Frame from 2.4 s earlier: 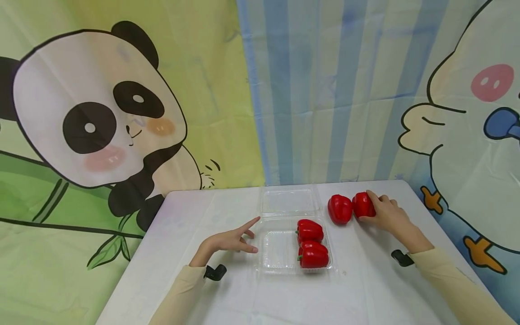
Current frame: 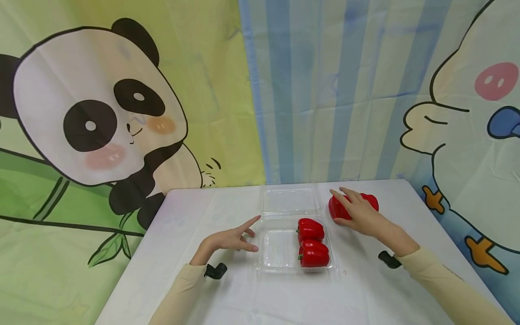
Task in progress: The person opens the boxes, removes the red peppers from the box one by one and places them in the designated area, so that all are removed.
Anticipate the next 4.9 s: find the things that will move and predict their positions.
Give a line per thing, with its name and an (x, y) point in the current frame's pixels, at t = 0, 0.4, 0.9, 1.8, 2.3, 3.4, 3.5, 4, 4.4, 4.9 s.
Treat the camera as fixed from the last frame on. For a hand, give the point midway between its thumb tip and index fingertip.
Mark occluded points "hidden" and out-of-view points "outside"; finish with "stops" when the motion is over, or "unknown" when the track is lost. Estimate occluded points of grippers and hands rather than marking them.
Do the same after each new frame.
red bell pepper: (314, 255) (314, 255) (314, 255) (313, 255) (310, 254) (308, 254) (308, 254) (307, 253) (308, 247) (319, 240)
right hand: (333, 209) (319, 223) (312, 244) (313, 263) (309, 261) (307, 261) (307, 260) (306, 258) (308, 253) (317, 246)

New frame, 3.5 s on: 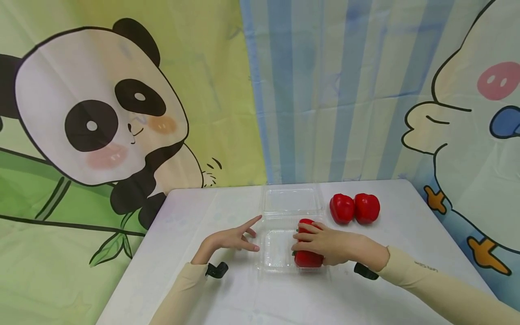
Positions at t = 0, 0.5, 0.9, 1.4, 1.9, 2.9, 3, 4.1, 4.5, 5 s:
red bell pepper: (309, 255) (308, 253) (309, 247) (320, 240) (336, 234) (348, 237) (348, 237) (345, 233) stops
right hand: (307, 261) (307, 258) (309, 253) (318, 246) (335, 243) (343, 241) (343, 240) (338, 236) stops

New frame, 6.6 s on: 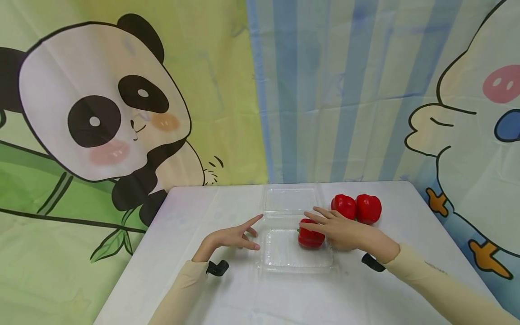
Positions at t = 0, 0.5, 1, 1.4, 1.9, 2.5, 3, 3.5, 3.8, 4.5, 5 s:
red bell pepper: (311, 234) (311, 234) (307, 235) (307, 235) (307, 233) (310, 231) (317, 228) (326, 227) (333, 227) (350, 224) (368, 227)
right hand: (316, 235) (309, 238) (305, 238) (306, 238) (307, 237) (310, 235) (317, 234) (327, 232) (334, 232) (351, 229) (368, 232)

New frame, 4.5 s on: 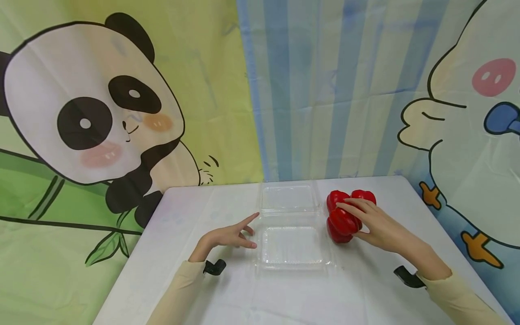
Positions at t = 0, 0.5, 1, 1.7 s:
red bell pepper: (345, 220) (363, 222) (371, 232) (367, 232)
right hand: (346, 225) (363, 227) (369, 237) (364, 236)

